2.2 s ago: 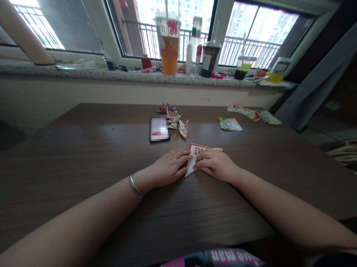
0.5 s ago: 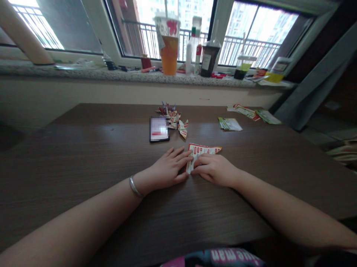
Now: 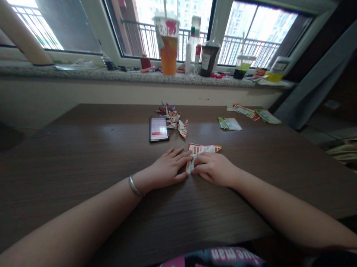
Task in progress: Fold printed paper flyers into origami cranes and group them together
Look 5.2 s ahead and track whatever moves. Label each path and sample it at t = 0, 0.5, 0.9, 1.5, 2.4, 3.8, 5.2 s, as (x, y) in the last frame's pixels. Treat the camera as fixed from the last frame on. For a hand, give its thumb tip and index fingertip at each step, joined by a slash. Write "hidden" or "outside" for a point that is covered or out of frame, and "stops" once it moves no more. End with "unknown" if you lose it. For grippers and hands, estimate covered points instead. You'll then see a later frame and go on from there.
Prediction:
left hand: (188, 174)/(193, 159) (187, 176)/(193, 161) (186, 176)/(192, 161) (185, 177)/(191, 162) (184, 177)/(191, 162) (187, 164)/(188, 164) (179, 160)/(180, 161)
right hand: (198, 172)/(193, 174) (207, 165)/(203, 167) (213, 160)/(210, 162) (220, 154)/(216, 156) (226, 150)/(225, 152) (199, 162)/(199, 162) (211, 157)/(209, 158)

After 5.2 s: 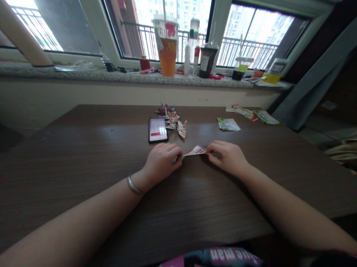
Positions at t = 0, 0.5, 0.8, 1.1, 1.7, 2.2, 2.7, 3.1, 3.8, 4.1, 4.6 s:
printed paper flyer: (196, 151) (199, 151) (203, 149) (199, 151) (193, 152) (192, 152) (188, 152) (187, 153) (192, 154) (192, 157) (203, 167)
left hand: (178, 157)/(179, 158) (176, 157)/(176, 158) (172, 155)/(173, 156) (183, 162)/(184, 157) (186, 160)/(185, 162) (183, 160)/(182, 162) (178, 159)/(177, 163) (176, 161)/(175, 164) (187, 170)/(185, 169) (192, 179)/(194, 174) (186, 167)/(191, 159)
right hand: (210, 153)/(208, 155) (213, 152)/(211, 154) (216, 152)/(215, 152) (211, 157)/(210, 157) (203, 159)/(201, 159) (208, 156)/(206, 156) (213, 154)/(211, 154) (216, 154)/(214, 154) (204, 156)/(201, 152) (200, 161)/(198, 155) (203, 166)/(202, 162)

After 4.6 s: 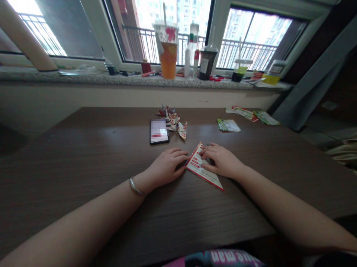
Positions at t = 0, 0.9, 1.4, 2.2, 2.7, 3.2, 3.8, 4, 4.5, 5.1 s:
printed paper flyer: (202, 167) (192, 160) (193, 161) (193, 155) (195, 169) (194, 169) (195, 166) (194, 163) (191, 159) (188, 159)
left hand: (186, 167)/(192, 160) (188, 164)/(189, 160) (186, 167)/(185, 141) (184, 172)/(194, 161) (186, 179)/(193, 173) (189, 193)/(195, 167) (190, 181)/(196, 163) (188, 172)/(195, 163) (184, 164)/(189, 147) (181, 161)/(175, 134)
right hand: (202, 167)/(202, 162) (201, 174)/(199, 162) (205, 162)/(207, 159) (209, 159)/(200, 144) (207, 165)/(199, 156) (206, 170)/(195, 162) (206, 180)/(196, 163) (207, 185)/(197, 163) (204, 169)/(199, 167) (203, 163)/(193, 154)

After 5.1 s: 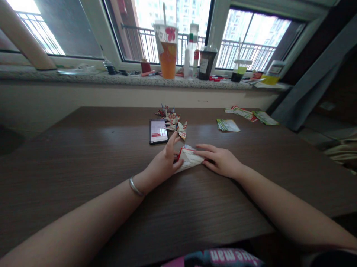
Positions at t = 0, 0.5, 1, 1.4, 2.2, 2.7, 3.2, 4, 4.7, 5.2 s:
printed paper flyer: (189, 158) (190, 160) (187, 168) (189, 169) (189, 165) (186, 168) (186, 162) (189, 155) (189, 157) (186, 159)
left hand: (182, 160)/(177, 133) (184, 161)/(188, 157) (185, 165)/(189, 155) (186, 162)/(189, 154) (188, 161)/(188, 146) (186, 157)/(186, 142) (187, 152)/(187, 143) (186, 151)/(186, 147) (185, 152)/(188, 148) (185, 150)/(185, 146)
right hand: (204, 162)/(194, 153) (202, 165)/(194, 159) (202, 167)/(194, 161) (202, 165)/(195, 160) (199, 163)/(195, 155) (199, 163)/(192, 158) (200, 158)/(198, 158) (204, 151)/(203, 149) stops

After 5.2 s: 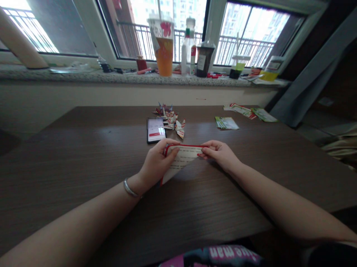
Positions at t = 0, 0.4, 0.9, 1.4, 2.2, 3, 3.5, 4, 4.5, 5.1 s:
printed paper flyer: (180, 159) (179, 160) (179, 161) (178, 161) (179, 161) (178, 162) (178, 162) (179, 169) stops
left hand: (178, 149)/(178, 145) (177, 149)/(178, 146) (177, 149)/(178, 147) (177, 150)/(177, 148) (176, 150)/(177, 149) (176, 151)/(177, 149) (175, 151)/(177, 149) (176, 160)/(179, 159) stops
right hand: (200, 150)/(200, 148) (200, 149)/(200, 148) (200, 149)/(200, 149) (200, 149)/(201, 150) (202, 151)/(203, 151) (203, 151)/(207, 153) (202, 152)/(205, 154) (204, 157)/(206, 159) (203, 157)/(203, 155) (196, 161)/(194, 162)

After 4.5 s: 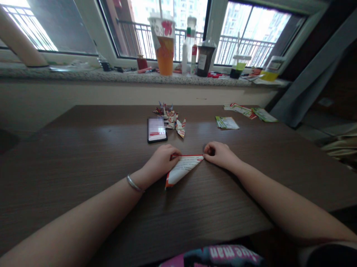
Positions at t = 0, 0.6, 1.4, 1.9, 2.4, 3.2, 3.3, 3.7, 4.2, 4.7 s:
printed paper flyer: (181, 168) (180, 169) (182, 170) (183, 171) (184, 172) (186, 169) (186, 168) (189, 166) stops
left hand: (179, 158)/(181, 158) (179, 158)/(182, 157) (181, 162)/(186, 160) (182, 168)/(188, 168) (179, 173)/(190, 171) (181, 175)/(191, 172) (182, 175)/(192, 172) (180, 176)/(189, 174) stops
right hand: (205, 155)/(205, 154) (198, 159)/(196, 160) (194, 163)/(199, 160) (194, 163)/(199, 160) (194, 163)/(199, 160) (196, 170)/(192, 173) (196, 170)/(192, 173) (203, 164)/(200, 167) (210, 157)/(207, 159) (211, 152)/(209, 154)

